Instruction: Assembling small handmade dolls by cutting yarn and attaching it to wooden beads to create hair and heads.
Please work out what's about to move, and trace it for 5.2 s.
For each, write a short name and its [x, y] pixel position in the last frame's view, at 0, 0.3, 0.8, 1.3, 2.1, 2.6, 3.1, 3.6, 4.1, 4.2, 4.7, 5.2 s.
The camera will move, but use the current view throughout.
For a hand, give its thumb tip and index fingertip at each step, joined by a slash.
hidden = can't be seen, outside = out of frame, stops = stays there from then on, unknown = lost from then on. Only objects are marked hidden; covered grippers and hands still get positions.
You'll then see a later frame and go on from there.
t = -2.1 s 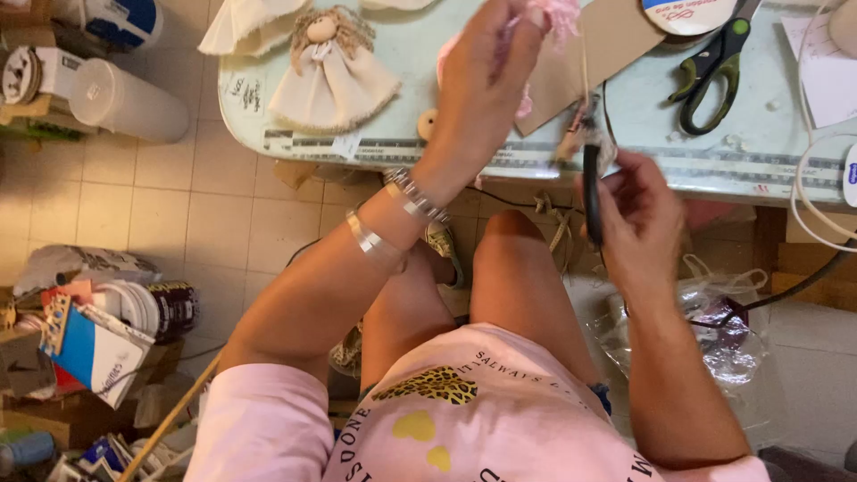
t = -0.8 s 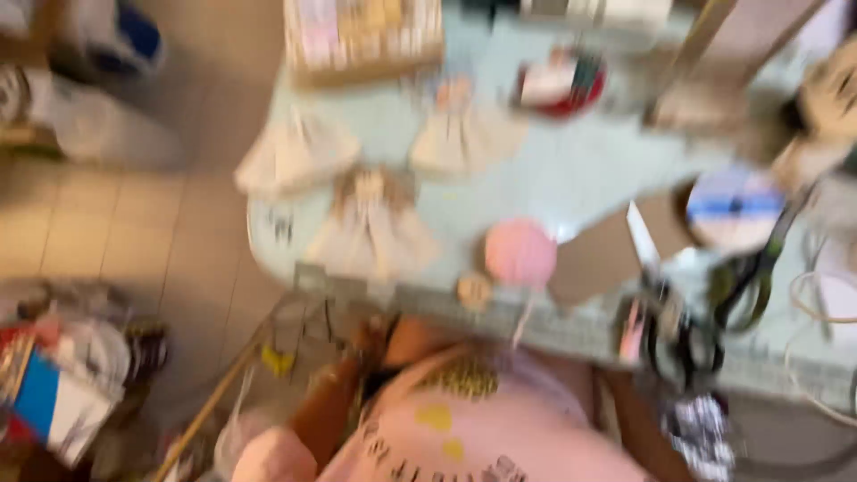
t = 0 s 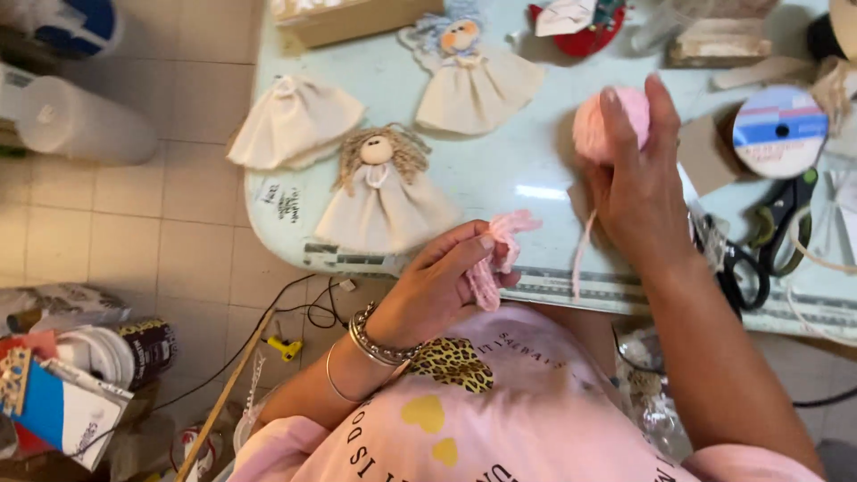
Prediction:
pink yarn bundle: [495, 252] [519, 238] [544, 251] [560, 262] [574, 268] [572, 276] [548, 291] [544, 288] [549, 302] [545, 307] [551, 302] [566, 298]
ball of pink yarn: [611, 126] [639, 101] stops
left hand: [489, 239]/[498, 255] [515, 230]/[527, 250] [544, 251]/[549, 262] [559, 282]/[548, 260] [561, 270]/[559, 272] [566, 271]/[563, 271] [556, 262]/[564, 256] [563, 249]/[583, 224] [557, 283]/[557, 279] [558, 282]/[570, 267] [549, 287]/[574, 272] [568, 312]/[573, 273]
right hand: [590, 151]/[607, 98] [633, 161]/[661, 115] [559, 263]/[569, 268] [590, 272]/[591, 269] [595, 283]/[600, 275] [602, 273]/[605, 276] [562, 270]/[563, 267] [573, 285]/[583, 283] [573, 293]/[584, 293] [577, 290]/[590, 292] [576, 304]/[595, 301] [581, 296]/[595, 315]

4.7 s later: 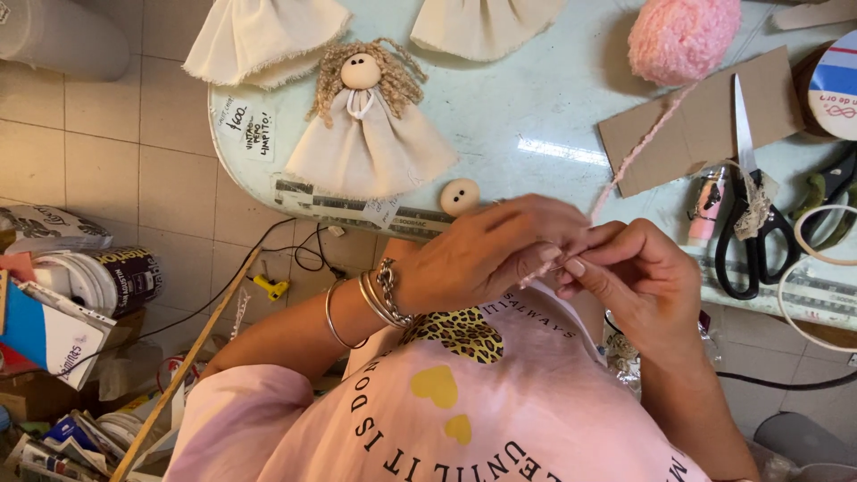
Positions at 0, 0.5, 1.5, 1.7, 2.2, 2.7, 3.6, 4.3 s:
pink yarn bundle: [546, 266] [564, 264] [570, 277] [576, 260] [573, 269] [571, 256] [564, 241] [598, 239]
left hand: [547, 250]/[578, 235] [564, 279]/[576, 236] [571, 265]/[573, 267] [551, 240]/[558, 240] [550, 246]/[551, 245] [555, 248]/[560, 236] [532, 212]/[550, 207] [563, 265]/[582, 229]
right hand: [573, 270]/[595, 269] [581, 263]/[594, 285] [573, 292]/[591, 302] [586, 284]/[593, 304] [561, 302]/[571, 305] [573, 298]/[571, 303] [610, 264]/[623, 272] [605, 296]/[617, 303]

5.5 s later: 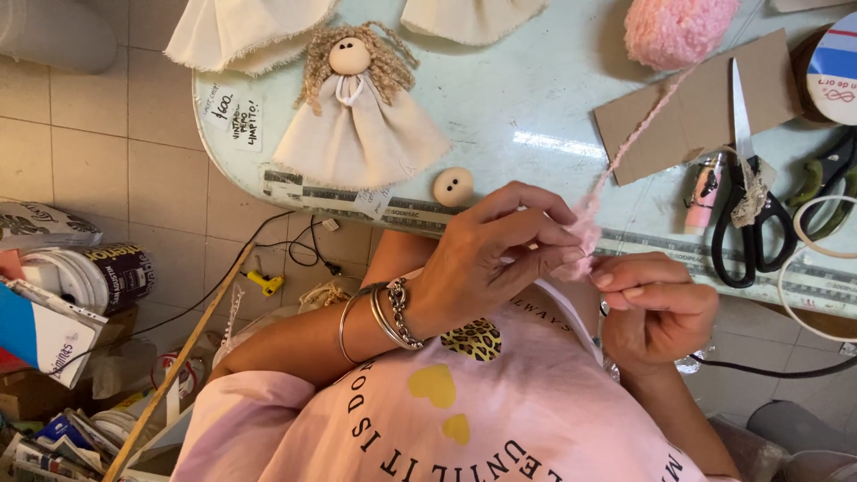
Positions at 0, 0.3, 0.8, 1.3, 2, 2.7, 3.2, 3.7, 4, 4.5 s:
pink yarn bundle: [578, 246] [577, 259] [581, 262] [569, 261] [565, 259] [560, 257] [577, 232] [565, 234] [574, 264] [576, 294]
left hand: [563, 247]/[571, 244] [558, 254]/[568, 256] [549, 244]/[571, 257] [551, 245]/[579, 238] [586, 262]/[599, 256] [553, 245]/[565, 236] [577, 256]/[590, 252] [566, 277]/[564, 280] [577, 282]/[591, 258] [583, 287]/[620, 258]
right hand: [620, 295]/[629, 299] [623, 293]/[620, 295] [613, 285]/[619, 305] [612, 249]/[627, 245] [583, 255]/[580, 250] [597, 262]/[607, 260] [601, 264]/[610, 261] [588, 274]/[604, 272] [587, 283]/[611, 286] [602, 286]/[616, 304]

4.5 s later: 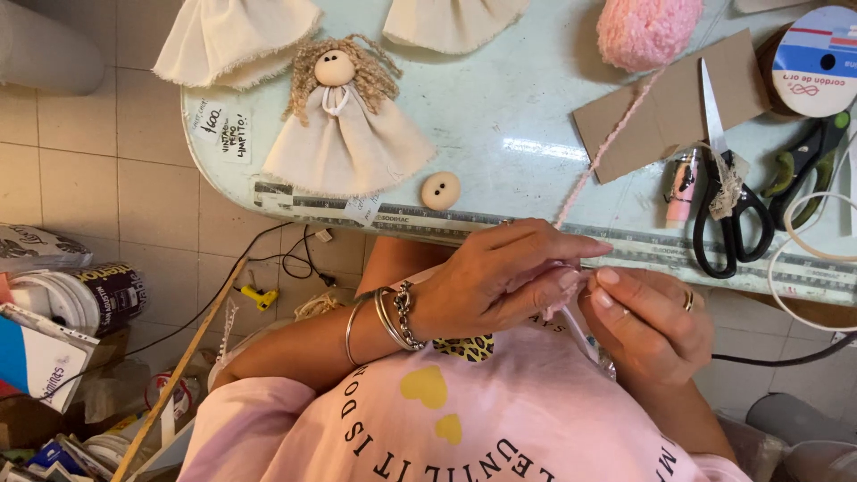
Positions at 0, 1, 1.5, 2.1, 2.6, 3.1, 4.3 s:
pink yarn bundle: [562, 287] [565, 268] [563, 276] [566, 272] [560, 269] [574, 265] [570, 265]
left hand: [568, 279]/[602, 249] [542, 236]/[550, 236] [528, 218]/[531, 227] [581, 299]/[573, 219] [566, 266]/[551, 234] [560, 261]/[555, 242] [565, 268]/[579, 254]
right hand: [588, 279]/[602, 295] [599, 280]/[613, 290] [604, 284]/[605, 297] [614, 271]/[616, 280] [590, 268]/[624, 251] [615, 288]/[606, 229] [665, 237]/[675, 220]

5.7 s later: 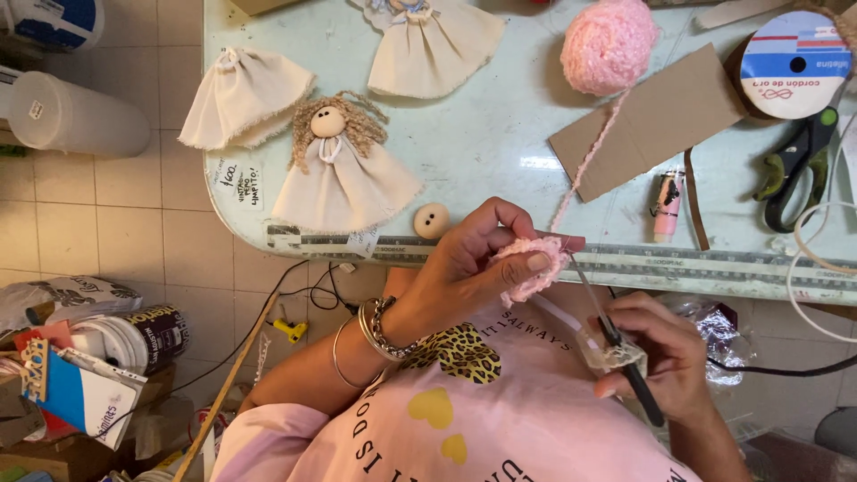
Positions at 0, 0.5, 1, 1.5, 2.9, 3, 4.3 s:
pink yarn bundle: [532, 265] [552, 285] [552, 270] [560, 273] [573, 275] [562, 274] [579, 299]
black-handled scissors with lace tie: [615, 345] [604, 332] [674, 264] [727, 210] stops
left hand: [539, 258]/[533, 246] [563, 280]/[552, 270] [544, 244]/[553, 238] [550, 262]/[558, 241] [541, 265]/[553, 271] [541, 267]/[555, 272] [553, 301]/[566, 282]
right hand: [600, 395]/[604, 323] [575, 371]/[599, 298] [645, 271]/[710, 251] [594, 324]/[645, 253] [628, 279]/[615, 256] [604, 302]/[608, 247] [597, 294]/[596, 286]

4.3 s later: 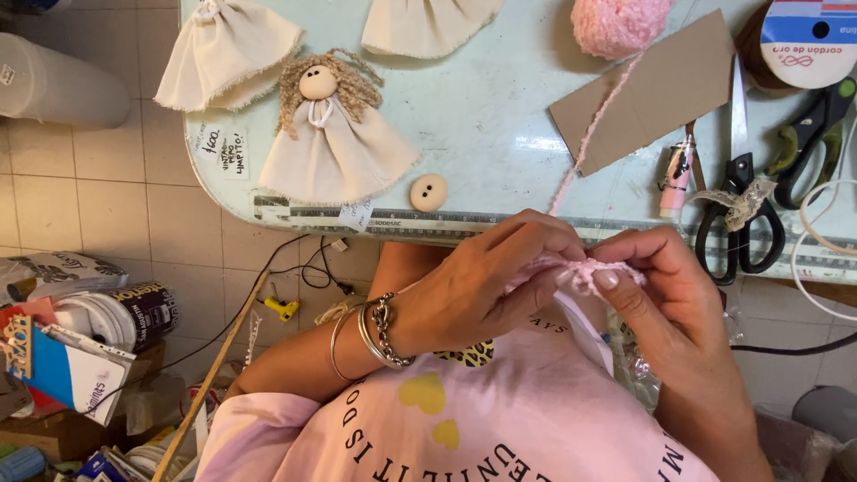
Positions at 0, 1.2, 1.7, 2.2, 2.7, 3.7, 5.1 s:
pink yarn bundle: [584, 273] [565, 279] [563, 271] [572, 278] [583, 267] [578, 271] [533, 253]
left hand: [557, 274]/[572, 254] [557, 272]/[555, 283] [553, 271]/[554, 276] [509, 273]/[524, 281] [509, 266]/[510, 268] [554, 271]/[557, 264] [543, 256]/[543, 247]
right hand: [602, 269]/[600, 261] [581, 281]/[596, 260] [576, 277]/[574, 272] [625, 269]/[609, 270] [658, 264]/[634, 250] [598, 288]/[590, 263] [566, 279]/[567, 270]

